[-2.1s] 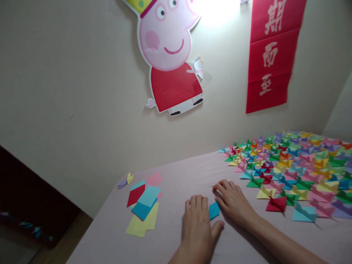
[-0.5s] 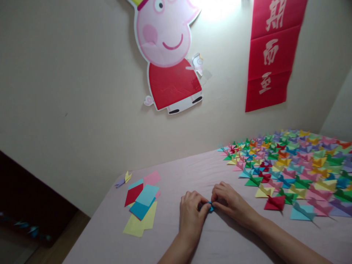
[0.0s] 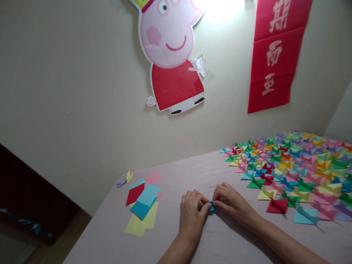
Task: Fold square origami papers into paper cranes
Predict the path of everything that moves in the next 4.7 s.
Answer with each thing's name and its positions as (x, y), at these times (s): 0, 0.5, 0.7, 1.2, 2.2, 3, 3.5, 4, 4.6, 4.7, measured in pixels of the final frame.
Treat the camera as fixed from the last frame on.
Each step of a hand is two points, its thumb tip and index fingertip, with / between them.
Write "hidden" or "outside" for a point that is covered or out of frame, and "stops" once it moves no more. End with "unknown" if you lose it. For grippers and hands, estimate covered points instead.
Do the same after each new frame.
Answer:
blue origami crane: (211, 206) (209, 198) (209, 196) (206, 192) (208, 198) (207, 197) (205, 197) (209, 197) stops
left hand: (207, 203)/(208, 208) (205, 199)/(207, 202) (203, 197)/(205, 201) (202, 193)/(203, 196) (210, 198)/(210, 201) (208, 196)/(207, 199) (206, 195)/(206, 199) stops
right hand: (212, 200)/(217, 206) (212, 192)/(215, 199) (217, 187)/(219, 193) (208, 193)/(208, 198) (209, 195)/(210, 198) (209, 193)/(211, 198) (207, 196)/(211, 203) (208, 197)/(212, 201) (208, 198)/(212, 205) (207, 197)/(211, 205)

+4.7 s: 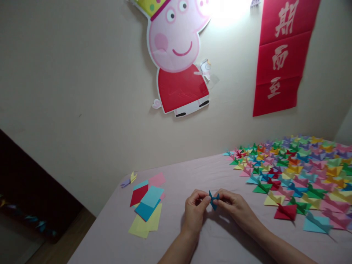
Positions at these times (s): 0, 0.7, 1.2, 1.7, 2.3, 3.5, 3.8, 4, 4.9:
left hand: (211, 196)/(210, 200) (214, 200)/(213, 204) (214, 199)/(213, 204) (217, 203)/(215, 210) (217, 201)/(217, 205) (216, 198)/(213, 207) (216, 199)/(214, 206) (213, 202)/(212, 199) (211, 199)/(211, 199)
right hand: (212, 200)/(216, 208) (214, 198)/(221, 205) (214, 196)/(218, 202) (216, 194)/(218, 199) (216, 195)/(220, 200) (215, 196)/(218, 202) (214, 198)/(215, 199) (216, 194)/(216, 198) (214, 196)/(215, 198)

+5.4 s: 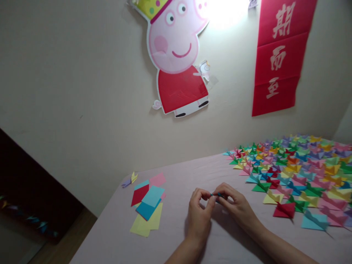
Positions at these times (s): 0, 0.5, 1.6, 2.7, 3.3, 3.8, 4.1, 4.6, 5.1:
blue origami crane: (218, 196) (219, 197) (221, 195) (213, 199) (212, 198) (214, 198) (214, 196) (212, 192) (212, 194)
left hand: (213, 198)/(212, 200) (213, 194)/(213, 201) (212, 198)/(213, 198) (211, 192)/(208, 201) (210, 192)/(207, 202) (215, 196)/(211, 203) (214, 196)/(211, 201) (212, 197)/(210, 198) (212, 198)/(203, 194)
right hand: (214, 196)/(215, 200) (216, 197)/(214, 199) (215, 194)/(216, 199) (215, 193)/(215, 189) (214, 196)/(214, 199) (214, 194)/(219, 192) (214, 193)/(215, 194) (213, 194)/(217, 197) (213, 196)/(212, 190)

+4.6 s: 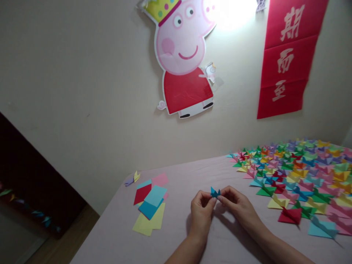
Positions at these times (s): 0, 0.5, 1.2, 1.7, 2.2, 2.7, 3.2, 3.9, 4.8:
blue origami crane: (215, 194) (215, 195) (221, 204) (217, 200) (215, 200) (215, 195) (215, 196) (215, 197) (293, 234)
left hand: (216, 198)/(213, 200) (216, 200)/(206, 196) (225, 208)/(225, 213) (224, 204)/(221, 211) (225, 206)/(224, 209) (220, 199)/(220, 205) (220, 200)/(221, 201) (219, 205)/(219, 202) (222, 210)/(223, 208)
right hand: (217, 196)/(221, 199) (216, 198)/(216, 192) (218, 195)/(222, 202) (218, 197)/(221, 203) (218, 195)/(219, 201) (220, 196)/(220, 200) (220, 198)/(219, 203) (221, 198)/(218, 201) (293, 226)/(299, 232)

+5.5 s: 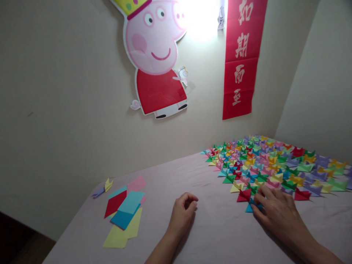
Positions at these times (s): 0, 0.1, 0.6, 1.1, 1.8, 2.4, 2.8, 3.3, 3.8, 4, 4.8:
left hand: (196, 203)/(197, 203) (196, 203)/(197, 203) (196, 204)/(197, 203) (185, 204)/(189, 195) (129, 217)/(128, 205) (127, 224)/(124, 210) (123, 220)/(124, 208) (125, 222)/(123, 215) (121, 230)/(121, 218) (119, 227)/(122, 218) (116, 231)/(122, 230)
right hand: (253, 203)/(257, 207) (254, 203)/(257, 206) (256, 201)/(255, 194) (195, 210)/(183, 206) (189, 211)/(181, 205) (187, 211)/(182, 204) (187, 210)/(182, 205) (191, 212)/(183, 204) (187, 212)/(182, 207) (187, 213)/(182, 208) (183, 222)/(175, 220)

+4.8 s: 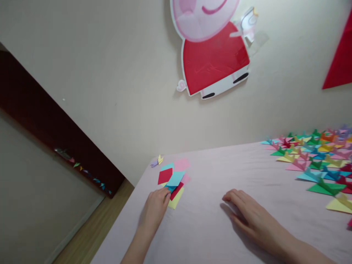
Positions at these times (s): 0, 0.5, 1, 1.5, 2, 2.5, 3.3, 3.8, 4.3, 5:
blue square paper: (171, 188) (174, 195) (192, 190) (230, 203) (180, 191) (174, 186) stops
blue square paper: hidden hidden hidden (231, 204) (229, 198) (217, 206) (178, 202) stops
red square paper: (165, 176) (165, 176) (165, 176) (165, 176) (166, 175) (188, 181) (253, 200) (249, 194) stops
left hand: (169, 195)/(173, 195) (173, 202)/(170, 205) (186, 200)/(189, 201) (227, 202)/(223, 197) (165, 172)/(162, 170) unknown
right hand: (234, 213)/(224, 208) (237, 212)/(227, 204) (246, 229)/(224, 215) (254, 210)/(246, 213) (196, 193)/(189, 196) (230, 251)/(216, 217) (267, 210)/(269, 218) (260, 190)/(260, 197) (259, 188)/(256, 192) (259, 188)/(255, 191)

